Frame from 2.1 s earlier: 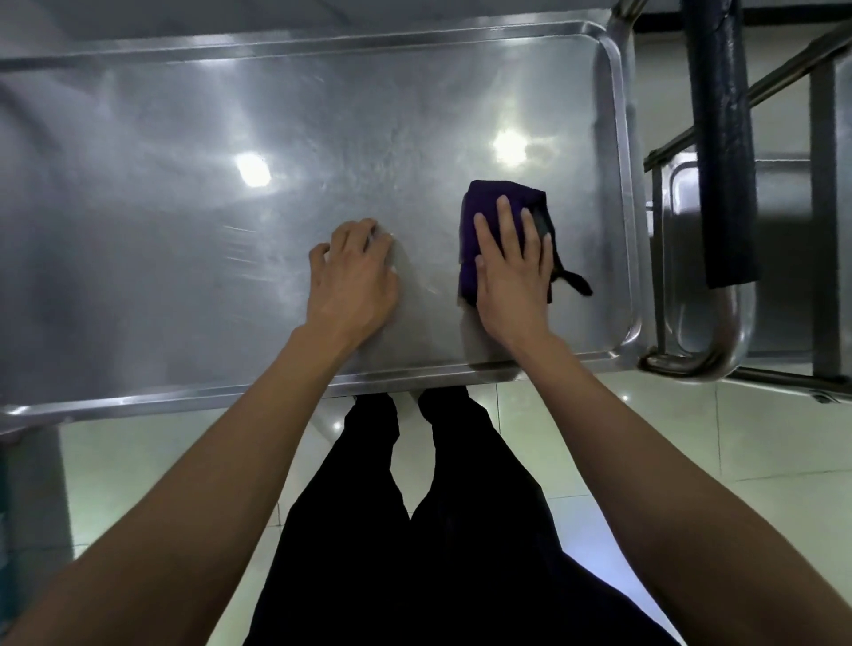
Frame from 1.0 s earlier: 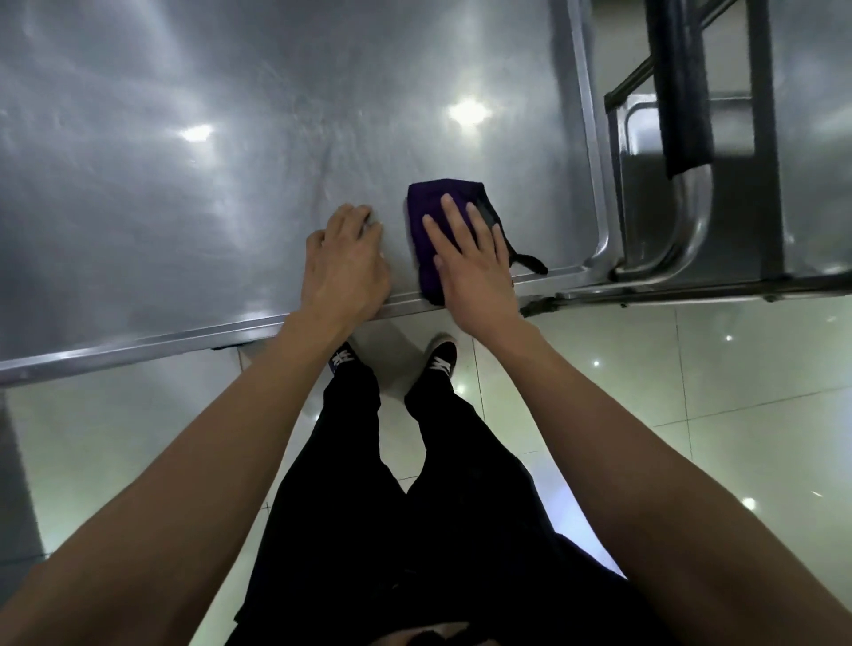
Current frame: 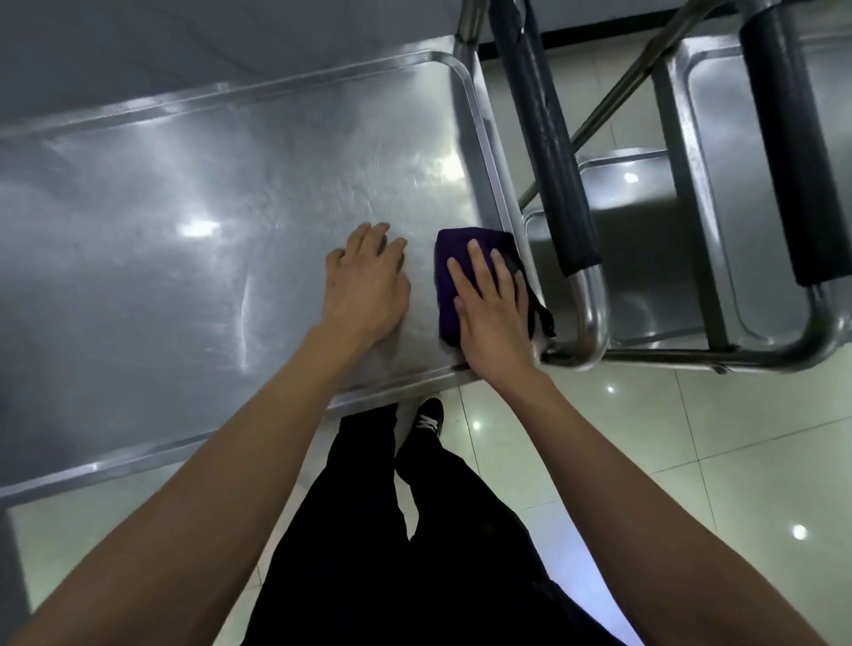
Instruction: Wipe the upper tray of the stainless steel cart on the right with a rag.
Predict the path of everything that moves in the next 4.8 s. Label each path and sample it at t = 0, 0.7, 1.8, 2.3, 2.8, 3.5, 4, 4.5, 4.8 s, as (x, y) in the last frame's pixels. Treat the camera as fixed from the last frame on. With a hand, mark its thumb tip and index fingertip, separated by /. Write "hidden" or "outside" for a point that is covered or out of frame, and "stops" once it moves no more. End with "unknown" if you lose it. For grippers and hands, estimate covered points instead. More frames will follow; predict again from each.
purple rag: (479, 285) (422, 93) (468, 339) (436, 263) (375, 110) (405, 235) (420, 359) (382, 292) (342, 187)
left hand: (396, 272)/(397, 240) (385, 205)/(371, 163) (379, 282)/(359, 229) (363, 254)/(347, 212) (356, 251)/(338, 207) (346, 262)/(325, 209) (345, 260)/(324, 208) (293, 237)/(276, 210) (286, 246)/(270, 211)
right hand: (463, 299)/(459, 259) (409, 103)/(404, 67) (455, 362)/(447, 321) (423, 283)/(413, 240) (359, 125)/(351, 87) (390, 259)/(382, 215) (406, 384)/(397, 340) (368, 314)/(356, 271) (325, 207)/(317, 164)

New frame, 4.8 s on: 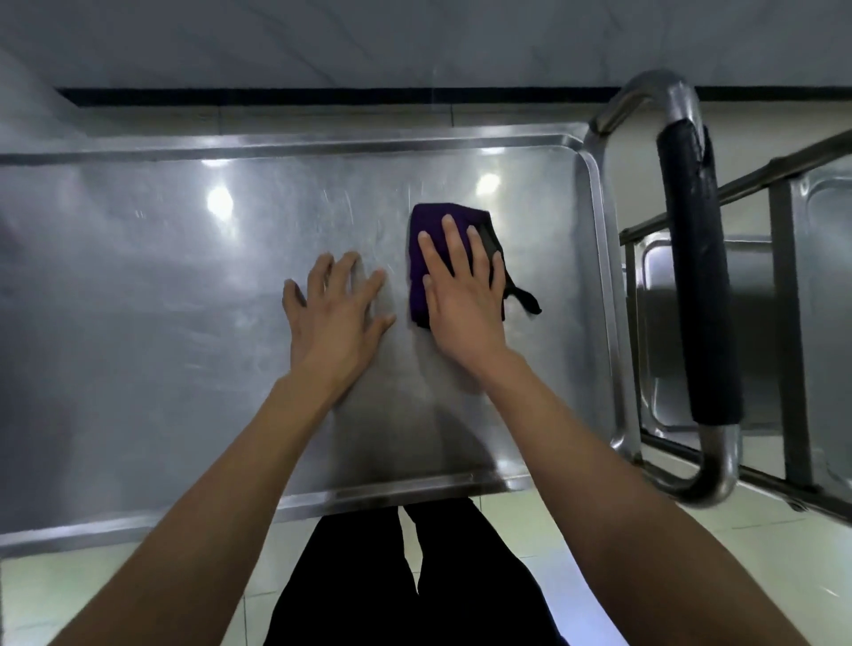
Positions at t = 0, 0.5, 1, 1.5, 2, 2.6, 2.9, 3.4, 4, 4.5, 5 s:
purple rag: (454, 262) (426, 172) (456, 390) (459, 458) (408, 313) (362, 170) (370, 271) (394, 479) (346, 387) (293, 196) (290, 276)
left hand: (386, 312)/(373, 271) (380, 329)/(368, 276) (372, 354)/(369, 332) (371, 396)/(367, 351) (326, 324)/(308, 284) (312, 345)/(299, 289) (301, 353)/(296, 303) (308, 385)/(308, 337) (249, 344)/(254, 312) (225, 333)/(225, 294) (217, 358)/(218, 302)
right hand: (433, 279)/(432, 233) (407, 194)/(405, 143) (439, 412)/(433, 365) (439, 479)/(431, 432) (388, 328)/(385, 280) (342, 189)/(343, 138) (350, 288)/(350, 239) (377, 506)/(372, 456) (328, 405)/(319, 355) (270, 211)/(270, 161) (267, 296)/(271, 246)

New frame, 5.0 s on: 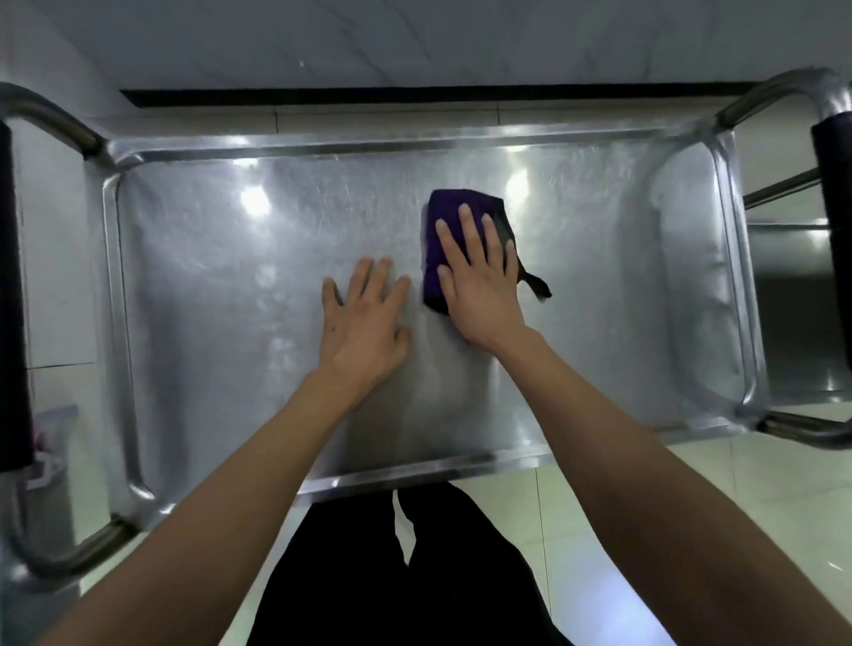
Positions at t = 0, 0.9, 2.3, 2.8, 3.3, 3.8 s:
purple rag: (467, 249) (477, 421) (403, 331) (424, 451) (366, 324) (322, 168)
left hand: (402, 325)/(400, 275) (403, 354)/(401, 320) (321, 326)/(324, 302) (340, 380)/(333, 335) (266, 311)/(270, 282) (264, 293)/(269, 279)
right hand: (446, 268)/(449, 222) (460, 441)/(453, 397) (380, 356)/(383, 307) (399, 478)/(397, 429) (340, 346)/(337, 297) (296, 188)/(293, 135)

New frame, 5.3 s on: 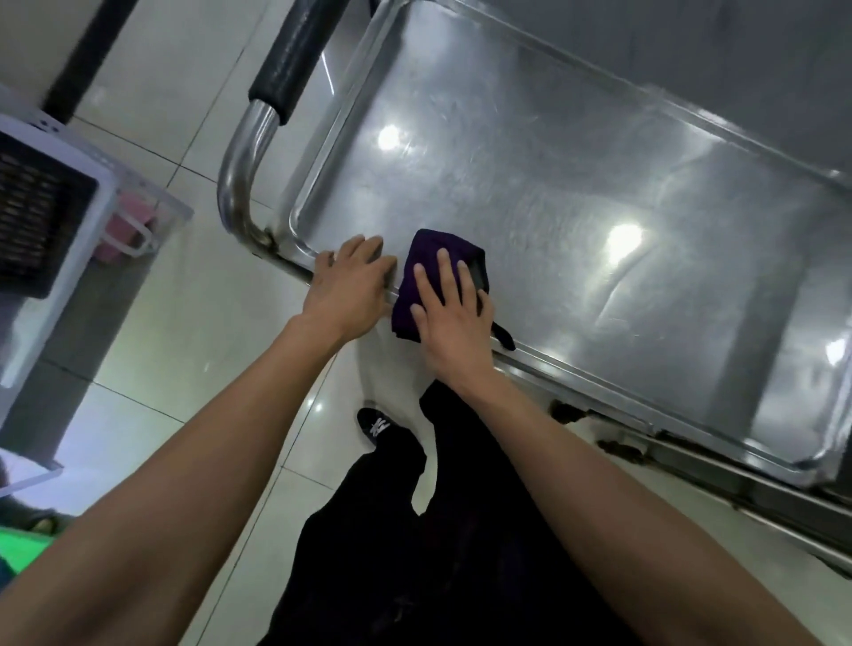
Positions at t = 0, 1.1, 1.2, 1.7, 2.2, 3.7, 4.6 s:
purple rag: (441, 284) (511, 48) (507, 58) (438, 164) (397, 261) (437, 28) (353, 228)
left hand: (381, 287)/(386, 272) (447, 171)/(444, 144) (440, 175)/(437, 151) (372, 240)/(371, 225) (336, 294)/(339, 275) (392, 180)/(387, 158) (306, 308)/(313, 286)
right hand: (418, 307)/(424, 267) (494, 58)/(499, 22) (489, 68)/(495, 31) (421, 185)/(422, 145) (377, 286)/(380, 248) (419, 36)/(421, 5) (338, 246)/(334, 212)

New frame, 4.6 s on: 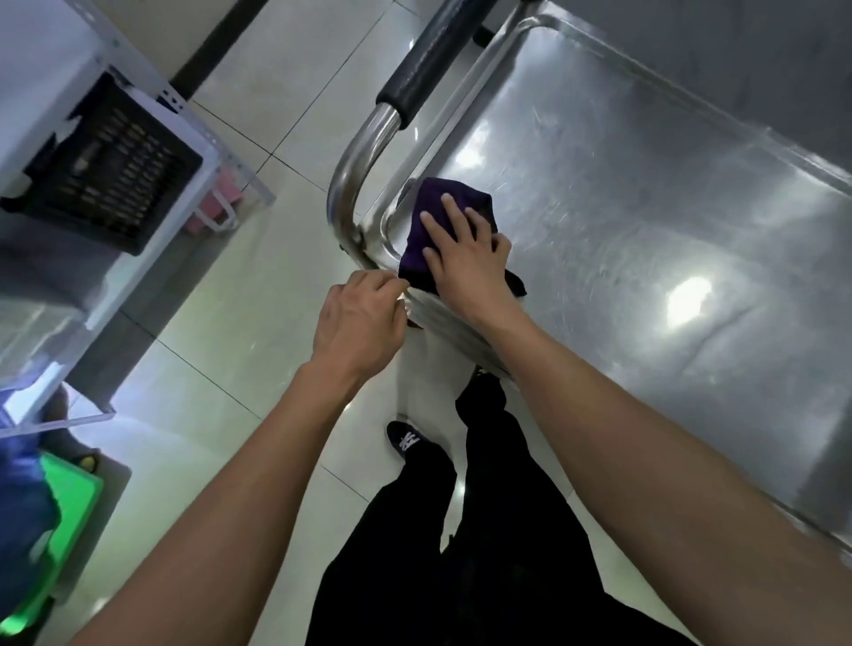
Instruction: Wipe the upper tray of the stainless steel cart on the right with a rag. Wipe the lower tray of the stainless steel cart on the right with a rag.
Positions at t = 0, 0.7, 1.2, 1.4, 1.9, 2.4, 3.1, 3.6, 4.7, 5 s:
purple rag: (449, 233) (638, 314) (648, 316) (635, 329) (558, 379) (500, 482) (462, 384) (453, 315) (432, 260) (432, 265)
left hand: (393, 303)/(401, 283) (547, 288)/(552, 271) (601, 277)/(604, 265) (577, 294)/(582, 280) (480, 354)/(490, 346) (434, 443)/(450, 427) (398, 351)/(410, 341) (413, 320)/(423, 309) (391, 314)/(404, 294) (394, 315)/(404, 294)
right hand: (431, 248)/(432, 215) (623, 327)/(631, 285) (607, 319)/(648, 280) (593, 334)/(635, 295) (539, 395)/(562, 355) (486, 495)/(511, 458) (458, 389)/(474, 366) (448, 318)/(458, 296) (422, 267)/(423, 242) (426, 271)/(426, 248)

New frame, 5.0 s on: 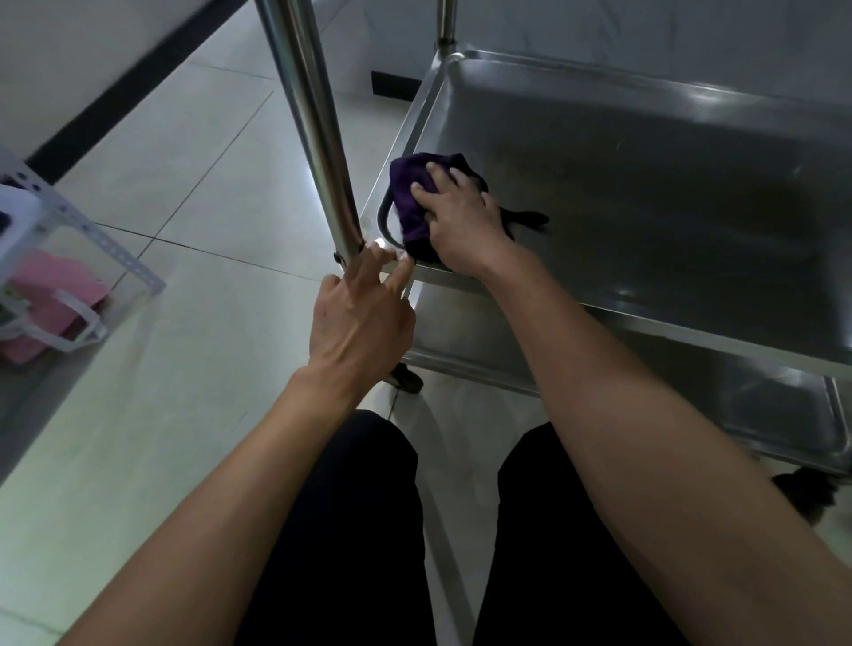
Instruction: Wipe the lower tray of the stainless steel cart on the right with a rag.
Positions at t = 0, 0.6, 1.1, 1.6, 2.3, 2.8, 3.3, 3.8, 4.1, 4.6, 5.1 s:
purple rag: (434, 205) (620, 246) (772, 280) (637, 229) (436, 166) (529, 195) (753, 260) (772, 264) (671, 224) (508, 187) (653, 240)
left hand: (394, 305)/(401, 259) (574, 270)/(561, 256) (626, 280)/(606, 281) (511, 242)/(501, 228) (474, 248)/(428, 258) (482, 247)/(464, 232) (652, 271)/(638, 266) (659, 273)/(653, 265) (542, 237)/(536, 230) (472, 240)/(473, 233) (619, 290)/(597, 290)
right hand: (428, 212)/(414, 181) (624, 248)/(611, 217) (779, 276)/(764, 244) (634, 219)/(619, 191) (428, 160)/(412, 150) (525, 191)/(514, 167) (760, 252)/(744, 229) (784, 250)/(763, 229) (677, 212)/(658, 194) (501, 179)/(485, 166) (659, 233)/(647, 209)

